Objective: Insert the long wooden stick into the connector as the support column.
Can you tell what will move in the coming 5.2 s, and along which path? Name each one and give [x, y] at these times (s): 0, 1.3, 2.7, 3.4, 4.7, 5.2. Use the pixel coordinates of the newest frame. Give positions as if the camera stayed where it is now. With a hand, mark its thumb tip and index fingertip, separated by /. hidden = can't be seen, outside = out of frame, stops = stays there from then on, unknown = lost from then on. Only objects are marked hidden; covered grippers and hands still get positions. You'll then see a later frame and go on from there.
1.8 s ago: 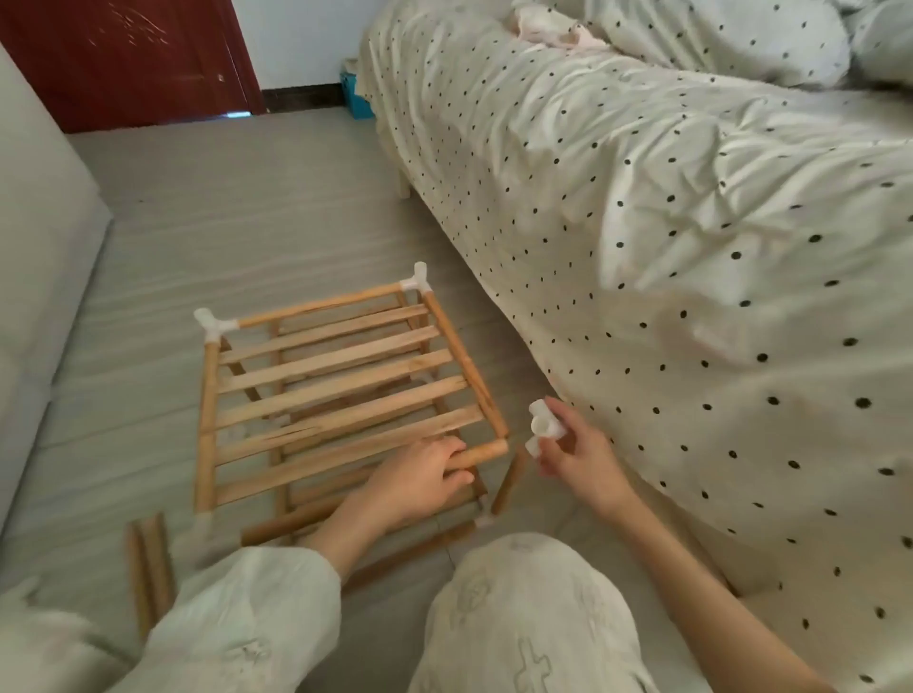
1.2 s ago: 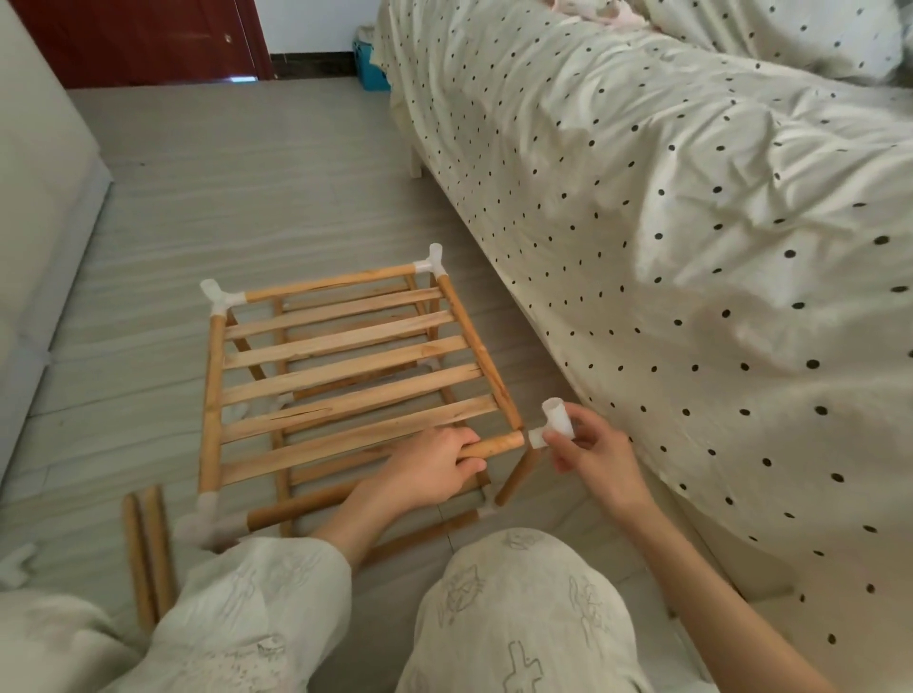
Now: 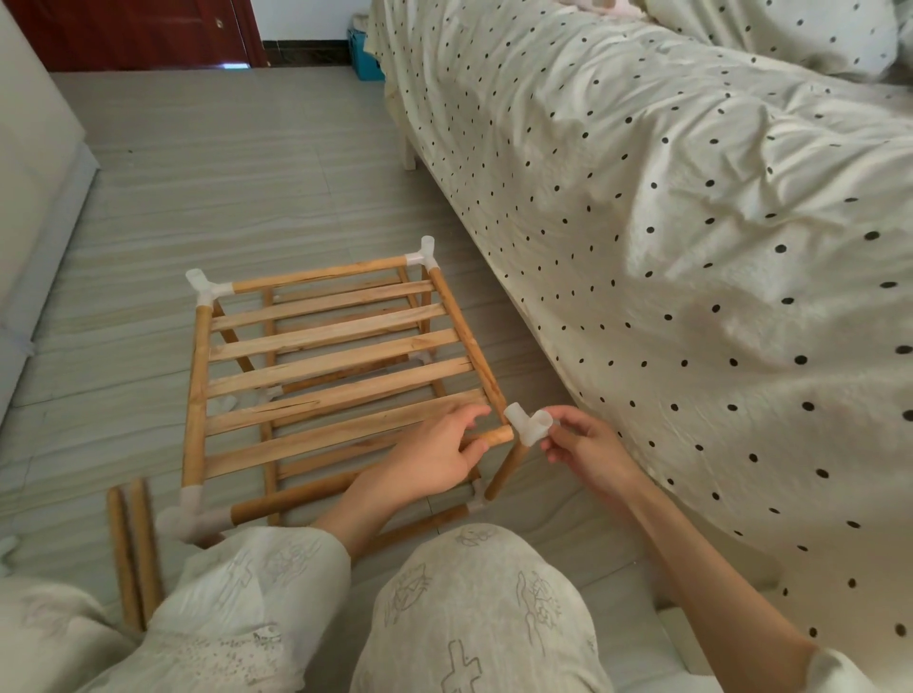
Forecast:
wooden slatted rack: [340, 393] [336, 393] [322, 412] [327, 384] [328, 361] [364, 375]
white four-way plastic connector: [528, 424] [538, 426] [517, 443] [518, 439] [506, 393] [469, 282]
left hand: [491, 435]/[494, 400] [504, 439]/[515, 420] [506, 467]/[501, 461] [494, 420]/[505, 424] [474, 369]/[493, 373] [441, 283]/[442, 280]
right hand: [545, 429]/[529, 423] [536, 433]/[527, 415] [514, 450]/[509, 426] [515, 443]/[509, 434] [504, 401]/[505, 387] [476, 277]/[474, 283]

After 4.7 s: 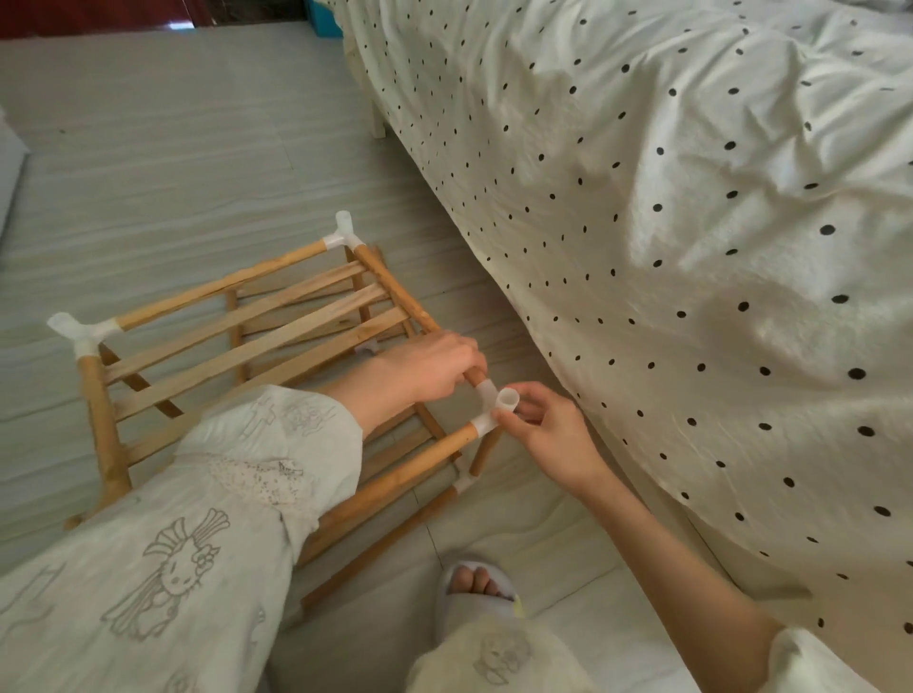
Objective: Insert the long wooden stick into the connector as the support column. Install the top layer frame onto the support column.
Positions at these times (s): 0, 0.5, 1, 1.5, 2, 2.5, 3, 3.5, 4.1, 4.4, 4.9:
wooden slatted rack: [285, 379] [341, 407] [314, 410] [309, 412] [305, 396] [308, 390] [305, 410] [297, 426] [330, 368] stops
white four-way plastic connector: [494, 406] [450, 275] [376, 242] [378, 248] [389, 258] [389, 262] [379, 255] [377, 218] stops
left hand: [458, 371]/[479, 373] [415, 272]/[417, 267] [337, 259]/[337, 254] [341, 261]/[340, 266] [343, 259]/[331, 278] [350, 261]/[344, 268] [301, 290]/[309, 249] [149, 472]/[182, 412] [160, 376]/[143, 336] [65, 610]/[28, 559] outside
right hand: [492, 408]/[493, 392] [454, 263]/[453, 270] [371, 234]/[373, 254] [373, 253]/[368, 256] [391, 191]/[339, 224] [380, 194]/[340, 233] [394, 251]/[402, 257] [290, 436]/[294, 396] [291, 354]/[292, 315] [40, 444]/[65, 396] [79, 454]/[91, 430]

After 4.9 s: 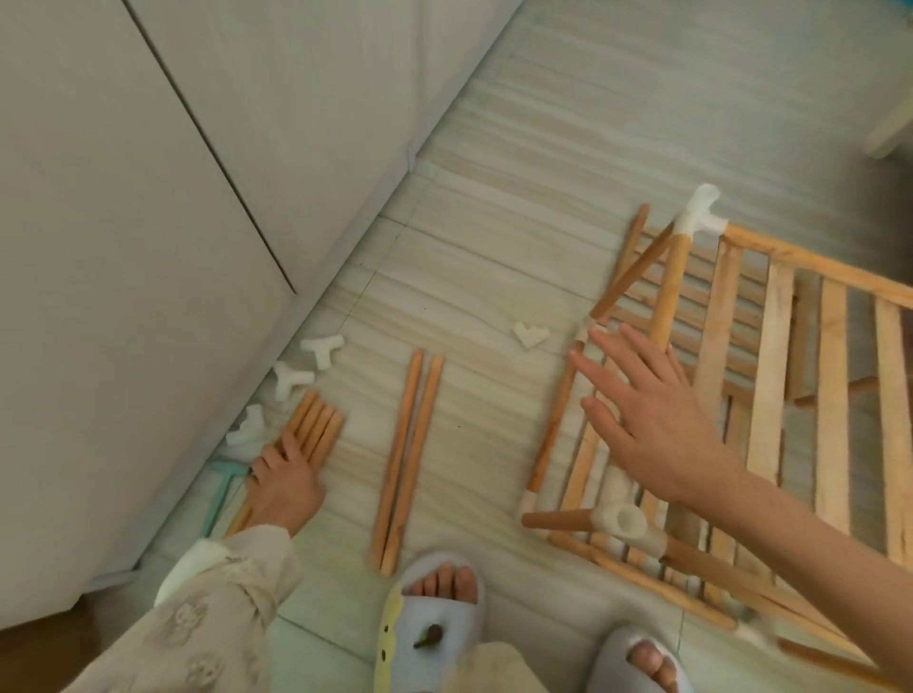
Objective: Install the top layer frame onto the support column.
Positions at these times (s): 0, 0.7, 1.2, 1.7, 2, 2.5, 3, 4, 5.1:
wooden slatted rack: [763, 436] [763, 436] [763, 436] [763, 436] [763, 436] [763, 436] [763, 436] [763, 436] [837, 455]
long wooden stick: [302, 479] [467, 416] hidden outside outside outside outside outside outside
long wooden stick: [290, 476] [460, 433] hidden hidden hidden hidden hidden hidden hidden
long wooden stick: [278, 472] [449, 444] hidden hidden hidden hidden hidden hidden [748, 501]
long wooden stick: [267, 466] [441, 468] hidden hidden hidden hidden hidden hidden [672, 519]
left hand: [320, 476]/[277, 428] [480, 364]/[454, 312] outside [859, 437]/outside [895, 476]/outside outside [893, 531]/outside [843, 535]/outside [662, 443]/[715, 434]
right hand: [585, 391]/[568, 352] [627, 427]/[620, 382] outside outside outside outside outside outside outside/[846, 609]

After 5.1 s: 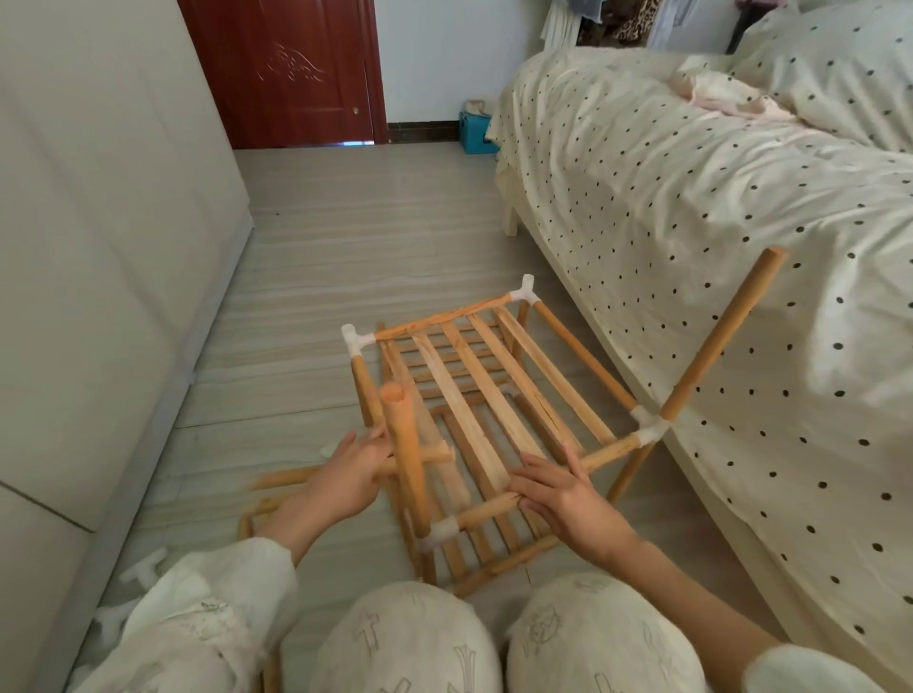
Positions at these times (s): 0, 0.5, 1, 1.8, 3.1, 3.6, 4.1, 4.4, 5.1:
wooden slatted rack: [492, 414] [488, 399] [483, 401] [506, 419] [506, 419] [524, 408] [501, 408] [459, 411] [460, 394]
long wooden stick: [357, 466] [457, 436] [366, 463] [386, 355] [395, 397] [564, 442] [565, 456] [626, 392] [651, 353]
long wooden stick: [307, 497] [318, 494] [329, 491] [375, 379] [320, 531] [392, 477] [376, 469] [430, 457] [232, 360]
left hand: [379, 467]/[411, 443] [444, 453]/[473, 435] [389, 454]/[419, 419] [417, 342]/[427, 312] [341, 506]/[356, 476] [411, 478]/[460, 440] [425, 469]/[468, 452] [419, 480]/[454, 466] [234, 319]/[252, 317]
right hand: [518, 489]/[511, 495] [605, 455]/[612, 414] [532, 507]/[541, 502] [438, 485]/[430, 462] [374, 486]/[378, 474] [518, 529]/[505, 514] [530, 540]/[512, 526] [594, 474]/[580, 467] [603, 409]/[608, 429]

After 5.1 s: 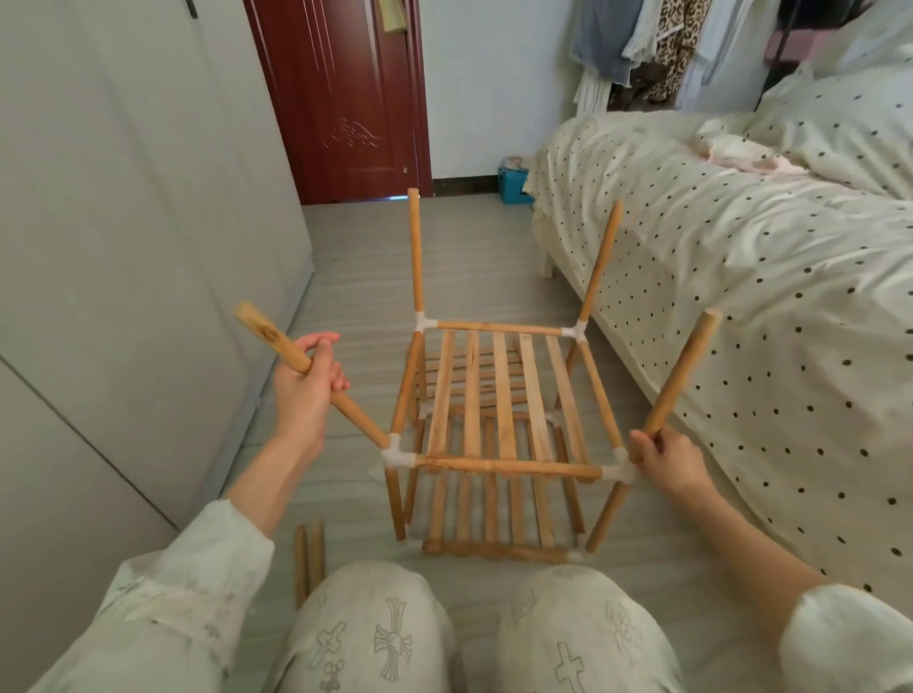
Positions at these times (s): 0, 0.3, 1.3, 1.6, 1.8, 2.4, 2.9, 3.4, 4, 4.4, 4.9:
wooden slatted rack: [499, 414] [494, 411] [494, 411] [494, 411] [494, 411] [493, 410] [496, 418] [516, 422] [545, 418] stops
long wooden stick: [675, 380] [667, 368] [667, 368] [667, 368] [667, 368] [657, 368] [661, 369] [656, 383] stops
long wooden stick: [315, 376] [305, 386] [357, 368] [368, 352] [370, 355] [397, 333] [379, 369] [411, 389] stops
left hand: [324, 341]/[338, 340] [319, 355]/[333, 353] [380, 348]/[391, 351] [389, 347]/[398, 351] [390, 349]/[399, 353] [387, 312]/[383, 355] [402, 392]/[405, 405] [411, 470]/[417, 466] [416, 493]/[430, 482] [345, 528]/[357, 520] [299, 508]/[302, 490]
right hand: [631, 431]/[636, 450] [628, 419]/[632, 434] [626, 418]/[628, 433] [622, 415]/[623, 426] [622, 415]/[623, 424] [651, 312]/[657, 344] [627, 387]/[637, 392] [512, 478]/[503, 448] [524, 499]/[523, 456] [382, 505]/[394, 513] [333, 443]/[344, 434]

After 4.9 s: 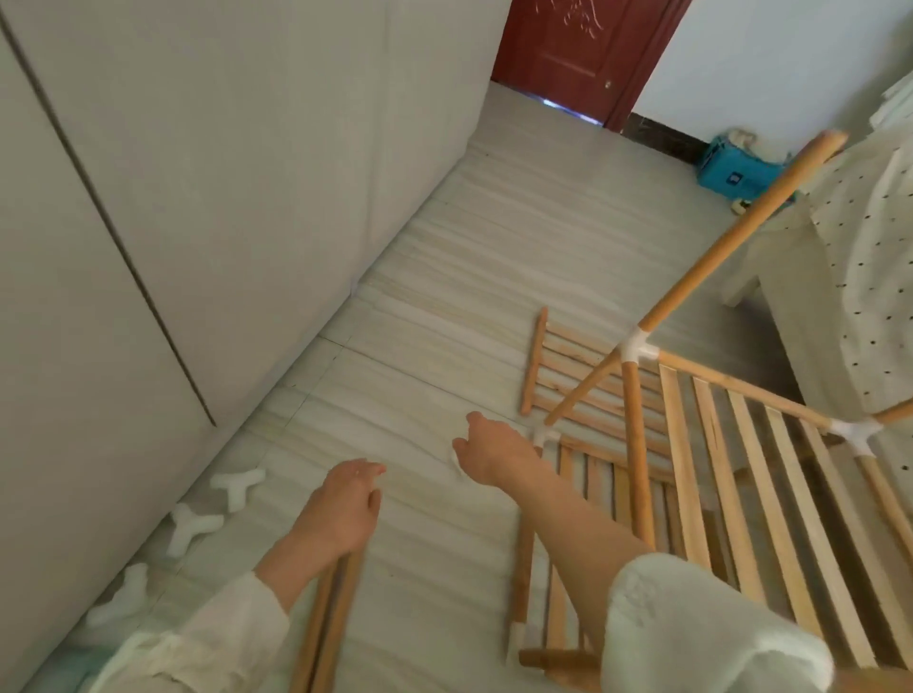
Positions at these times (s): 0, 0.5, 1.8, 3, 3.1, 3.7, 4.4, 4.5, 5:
slatted wooden shelf panel: [596, 379] [605, 384] [468, 267] [638, 121] [712, 101] [549, 419] [612, 644] [633, 670] [633, 670]
white plastic corner connector: [469, 462] [469, 462] [469, 462] [413, 267] [419, 285] [386, 396] [634, 477] [747, 484] hidden
left hand: [374, 484]/[381, 455] [403, 443]/[394, 408] [408, 453]/[418, 429] [430, 263]/[419, 223] [453, 281]/[425, 239] [414, 417]/[387, 355] [686, 463]/[649, 419] [790, 412]/[805, 424] unknown
right hand: [458, 432]/[469, 418] [506, 396]/[533, 383] [462, 272]/[463, 287] [657, 227]/[691, 241] [714, 250]/[737, 268] [583, 454]/[590, 470] [691, 539]/[668, 489] [810, 555]/[736, 484] unknown

